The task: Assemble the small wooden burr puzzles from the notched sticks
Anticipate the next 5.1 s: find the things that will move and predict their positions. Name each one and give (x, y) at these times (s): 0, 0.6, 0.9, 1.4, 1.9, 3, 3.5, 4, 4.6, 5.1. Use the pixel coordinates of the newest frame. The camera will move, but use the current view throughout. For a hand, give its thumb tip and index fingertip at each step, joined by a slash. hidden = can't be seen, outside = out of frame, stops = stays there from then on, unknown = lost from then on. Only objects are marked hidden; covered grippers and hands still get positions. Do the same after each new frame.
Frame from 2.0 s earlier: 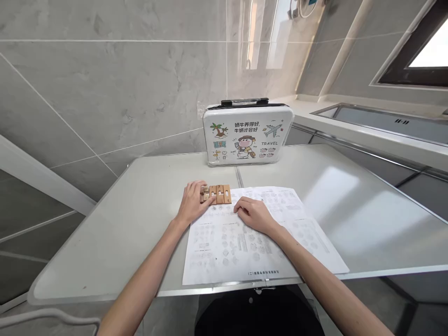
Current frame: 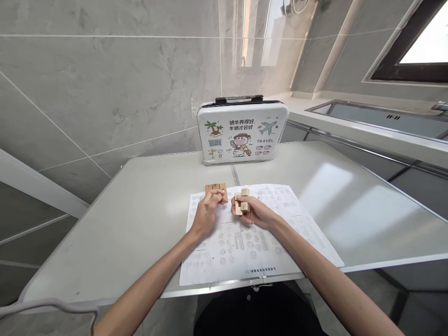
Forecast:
square notched wooden stick: (218, 197) (213, 203) (217, 200) (216, 204) (214, 201) (223, 202) (227, 199) (218, 205) (223, 203) (231, 200)
square notched wooden stick: (238, 206) (246, 199) (240, 202) (233, 206) (227, 197) (221, 212) (223, 208) (227, 197) (229, 197) (224, 198)
square notched wooden stick: (245, 200) (253, 200) (245, 205) (240, 209) (246, 199) (240, 206) (241, 204) (241, 202) (241, 199) (244, 200)
left hand: (217, 193)/(224, 195) (216, 187)/(219, 205) (231, 202)/(226, 208) (234, 206)/(231, 207) (218, 188)/(220, 202) (223, 198)/(232, 201) (224, 195)/(236, 200) (233, 201)/(233, 202) (230, 198)/(229, 207) (225, 195)/(228, 201)
right hand: (236, 197)/(235, 206) (238, 200)/(241, 200) (231, 213)/(236, 208) (228, 218)/(227, 211) (234, 200)/(230, 200) (227, 212)/(225, 209) (229, 206)/(229, 214) unknown

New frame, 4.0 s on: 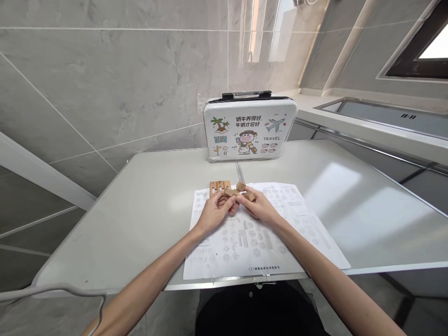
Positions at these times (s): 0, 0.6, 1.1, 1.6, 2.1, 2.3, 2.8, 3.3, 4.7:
square notched wooden stick: (223, 201) (227, 199) (235, 197) (234, 202) (229, 197) (228, 196) (226, 197) (229, 203) (233, 205)
square notched wooden stick: (232, 193) (234, 194) (228, 195) (231, 195) (226, 190) (225, 189) (224, 188) (224, 196) (229, 198)
square notched wooden stick: (245, 199) (245, 196) (249, 197) (253, 197) (247, 192) (243, 192) (233, 193) (235, 198) (235, 196)
left hand: (237, 197)/(238, 199) (235, 194)/(233, 203) (230, 191)/(233, 198) (231, 191)/(231, 200) (226, 188)/(230, 191) (225, 188)/(229, 188) (220, 187)/(222, 187) (229, 196)/(230, 189) (236, 211)/(234, 191)

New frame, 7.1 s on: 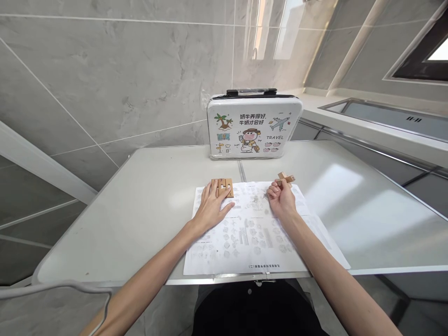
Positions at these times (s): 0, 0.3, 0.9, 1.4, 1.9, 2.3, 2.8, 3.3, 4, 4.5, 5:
flat slotted wooden piece: (230, 188) (230, 188) (238, 195) (238, 196) (244, 188) (248, 182) (249, 181) (244, 187) (236, 195) (234, 196) (232, 197)
flat slotted wooden piece: (223, 187) (223, 187) (231, 194) (231, 194) (229, 199) (232, 201) (236, 191) (235, 192) (237, 196) stops
flat slotted wooden piece: (215, 186) (215, 186) (225, 189) stops
left hand: (232, 204)/(231, 189) (233, 204)/(232, 190) (233, 202)/(232, 192) (232, 202)/(233, 196) (231, 203)/(228, 200) (234, 207)/(226, 208) (234, 190)/(230, 203) (232, 189)/(231, 201) (234, 192)/(225, 205) stops
right hand: (281, 176)/(280, 183) (285, 181)/(286, 184) (268, 177)/(269, 184) (235, 206)/(238, 187) (241, 192)/(250, 182) (248, 185)/(253, 179) (260, 179)/(244, 179) (250, 194)/(241, 179) (242, 209)/(234, 186) (241, 207)/(238, 183) (239, 212)/(235, 184)

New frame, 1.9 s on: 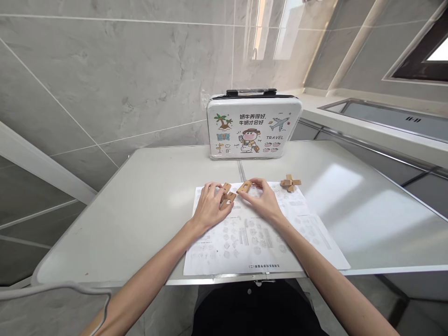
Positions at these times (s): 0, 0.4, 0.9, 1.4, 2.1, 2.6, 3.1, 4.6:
flat slotted wooden piece: (244, 188) (248, 182) (250, 181) (245, 186) (237, 195) (235, 195) (233, 196) (226, 185)
flat slotted wooden piece: (229, 199) (233, 201) (237, 190) (236, 192) (237, 195) (240, 194) (239, 194) (226, 179)
flat slotted wooden piece: (225, 189) (225, 189) (225, 189) (225, 189) (225, 189) (225, 189) (225, 189) (243, 191)
left hand: (231, 203)/(228, 200) (234, 207)/(226, 208) (234, 190)/(230, 203) (232, 189)/(231, 201) (234, 192)/(225, 205) (233, 193)/(229, 204) (233, 192)/(229, 206) (231, 189)/(233, 191)
right hand: (241, 192)/(250, 182) (248, 185)/(253, 179) (260, 179)/(244, 179) (250, 194)/(241, 179) (242, 209)/(234, 186) (241, 207)/(238, 183) (239, 212)/(235, 184) (238, 197)/(243, 185)

